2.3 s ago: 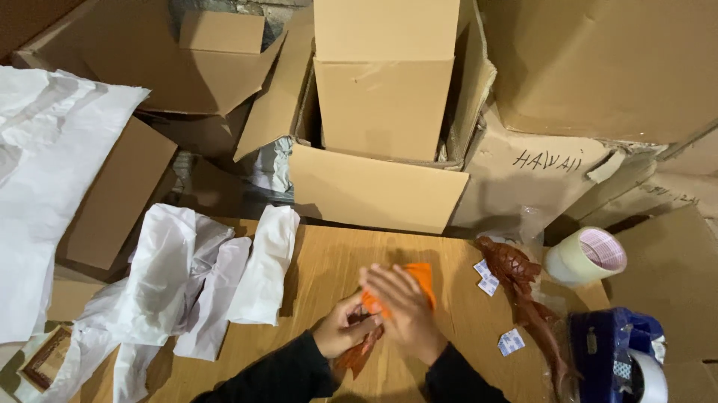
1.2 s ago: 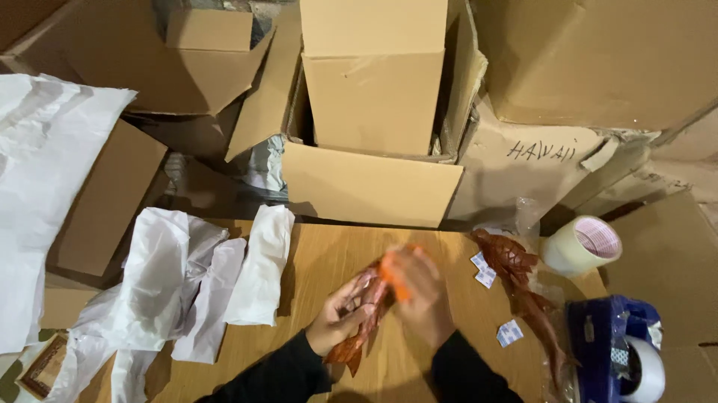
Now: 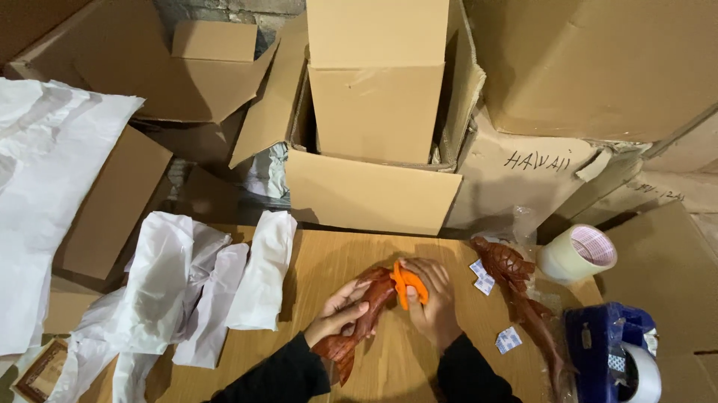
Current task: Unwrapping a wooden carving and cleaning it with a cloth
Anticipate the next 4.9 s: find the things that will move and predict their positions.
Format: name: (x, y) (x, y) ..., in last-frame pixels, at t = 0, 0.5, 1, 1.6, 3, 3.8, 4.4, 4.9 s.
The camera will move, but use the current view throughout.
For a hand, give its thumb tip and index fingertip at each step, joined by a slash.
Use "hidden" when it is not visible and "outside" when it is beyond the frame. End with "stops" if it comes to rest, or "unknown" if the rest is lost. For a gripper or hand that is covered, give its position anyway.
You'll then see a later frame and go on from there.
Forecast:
wooden whale carving: (368, 308) (359, 307) (357, 304) (356, 304) (350, 298) (343, 297) (355, 288) (355, 285)
orange cloth: (409, 287) (390, 293) (391, 288) (404, 286) (407, 295) (384, 304) (407, 288) (408, 282)
left hand: (364, 307)/(372, 283) (360, 297)/(357, 287) (358, 295)/(364, 282) (358, 291)/(368, 278) (364, 298)/(370, 278) (358, 296)/(366, 281) (345, 283)/(357, 277) (346, 287)/(356, 274)
right hand: (405, 289)/(397, 268) (395, 282)/(389, 259) (405, 281)/(395, 257) (409, 273)/(405, 266) (421, 275)/(421, 296) (364, 310)/(371, 275) (401, 283)/(401, 260) (410, 276)/(405, 256)

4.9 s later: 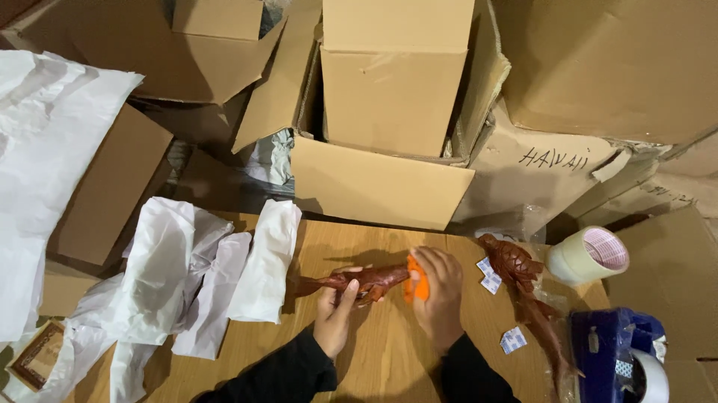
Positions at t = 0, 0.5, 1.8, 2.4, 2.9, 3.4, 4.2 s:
wooden whale carving: (361, 281) (358, 278) (360, 292) (357, 290) (361, 276) (372, 306) (366, 320)
orange cloth: (416, 280) (429, 287) (414, 293) (398, 301) (409, 296) (416, 302) (384, 296)
left hand: (353, 282)/(363, 269) (344, 280)/(354, 266) (363, 294)/(370, 280) (359, 290)/(370, 277) (377, 299)/(367, 261) (368, 296)/(380, 271) (372, 299)/(379, 270)
right hand: (418, 274)/(414, 252) (441, 278)/(438, 260) (405, 284)/(406, 273) (389, 290)/(392, 264) (398, 285)/(398, 276) (416, 307)/(431, 298) (384, 309)/(372, 298)

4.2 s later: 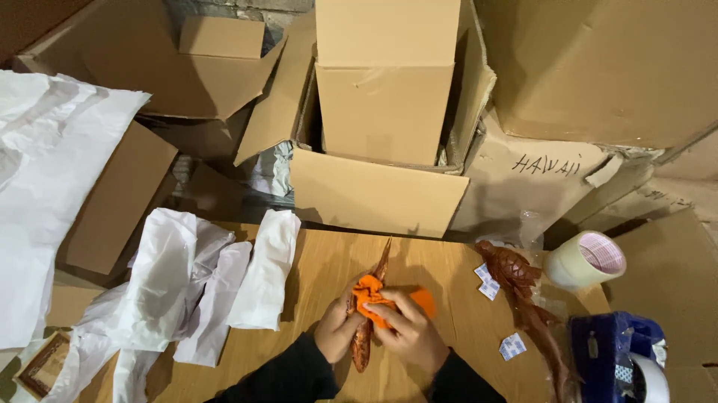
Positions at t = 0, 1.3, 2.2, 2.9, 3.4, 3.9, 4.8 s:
wooden whale carving: (363, 325) (370, 325) (368, 329) (364, 315) (356, 310) (347, 309) (355, 309)
orange cloth: (381, 300) (419, 289) (408, 307) (414, 295) (373, 327) (376, 314) (380, 329)
left hand: (368, 303)/(376, 275) (373, 324)/(401, 294) (368, 329)/(396, 306) (360, 314)/(393, 282) (355, 301)/(376, 286) (353, 295)/(375, 275) (355, 299)/(383, 285)
right hand: (381, 313)/(369, 303) (426, 278)/(422, 269) (403, 319)/(403, 301) (407, 285)/(410, 283) (357, 346)/(346, 341) (383, 330)/(360, 313) (364, 335)/(352, 323)

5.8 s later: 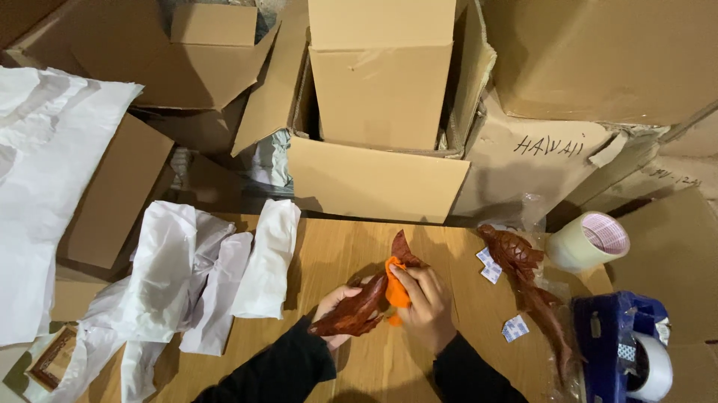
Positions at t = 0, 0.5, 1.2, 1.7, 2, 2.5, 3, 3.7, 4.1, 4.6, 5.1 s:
orange cloth: (396, 287) (390, 294) (393, 301) (391, 303) (391, 304) (391, 305) (390, 306) (395, 301) (390, 308) (378, 291) (399, 283)
right hand: (397, 289)/(392, 270) (386, 297)/(386, 280) (379, 295)/(384, 281) (378, 294)/(382, 285) (374, 300)/(382, 285) (374, 299)/(382, 285) (372, 301)/(382, 287) (386, 289)/(385, 281) (381, 322)/(396, 309) (375, 295)/(371, 282) (415, 280)/(404, 264)

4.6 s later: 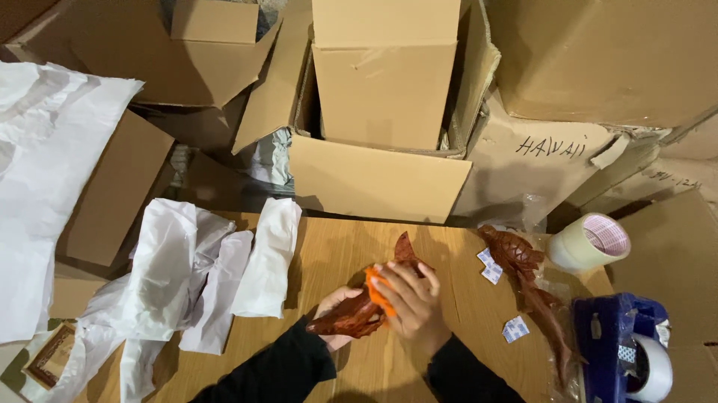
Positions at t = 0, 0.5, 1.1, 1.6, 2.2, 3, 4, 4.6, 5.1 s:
wooden whale carving: (358, 311) (365, 310) (367, 311) (371, 317) (359, 302) (351, 271) (358, 269) (362, 276) (374, 278)
orange cloth: (379, 291) (400, 283) (411, 281) (412, 273) (407, 270) (366, 314) (410, 293) (393, 289) (404, 299)
left hand: (360, 293)/(381, 282) (366, 296)/(390, 285) (366, 297)/(394, 277) (371, 305)/(405, 288) (357, 290)/(385, 272) (331, 263)/(358, 262) (350, 270)/(352, 250) (375, 290)/(370, 282) (390, 309)/(387, 269)
right hand: (376, 295)/(373, 282) (417, 281)/(405, 264) (395, 290)/(408, 261) (408, 272)/(408, 264) (407, 275)/(406, 269) (345, 353)/(349, 305) (397, 277)/(409, 264) (389, 290)/(377, 279) (395, 282)/(396, 284)

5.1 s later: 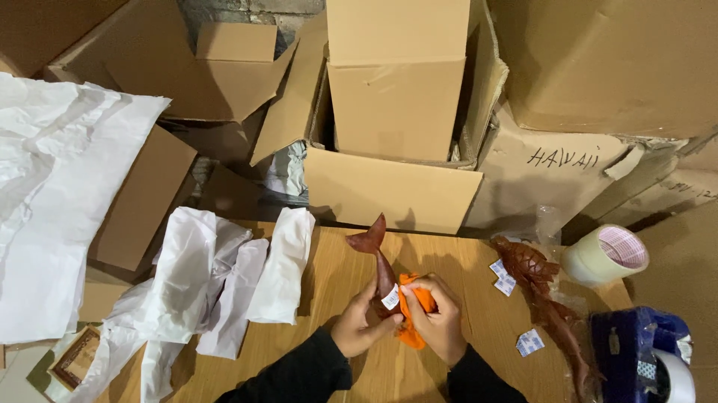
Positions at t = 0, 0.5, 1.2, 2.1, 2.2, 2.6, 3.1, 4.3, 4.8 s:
wooden whale carving: (385, 284) (391, 286) (390, 304) (394, 304) (395, 304) (398, 305) (396, 304) (349, 278) (387, 334)
orange cloth: (415, 306) (422, 299) (419, 290) (430, 286) (430, 286) (438, 284) (440, 283) (424, 302) (413, 305)
left hand: (401, 315)/(398, 276) (392, 312)/(388, 267) (395, 329)/(404, 283) (388, 314)/(396, 290) (390, 314)/(398, 291) (391, 312)/(403, 293) (387, 306)/(403, 289) (330, 265)/(363, 290) (391, 318)/(410, 324)
right hand: (406, 288)/(407, 291) (434, 294)/(432, 273) (426, 284)/(420, 265) (437, 278)/(440, 265) (439, 276)/(446, 266) (437, 272)/(451, 259) (432, 271)/(443, 263) (433, 303)/(440, 281) (417, 302)/(425, 293)

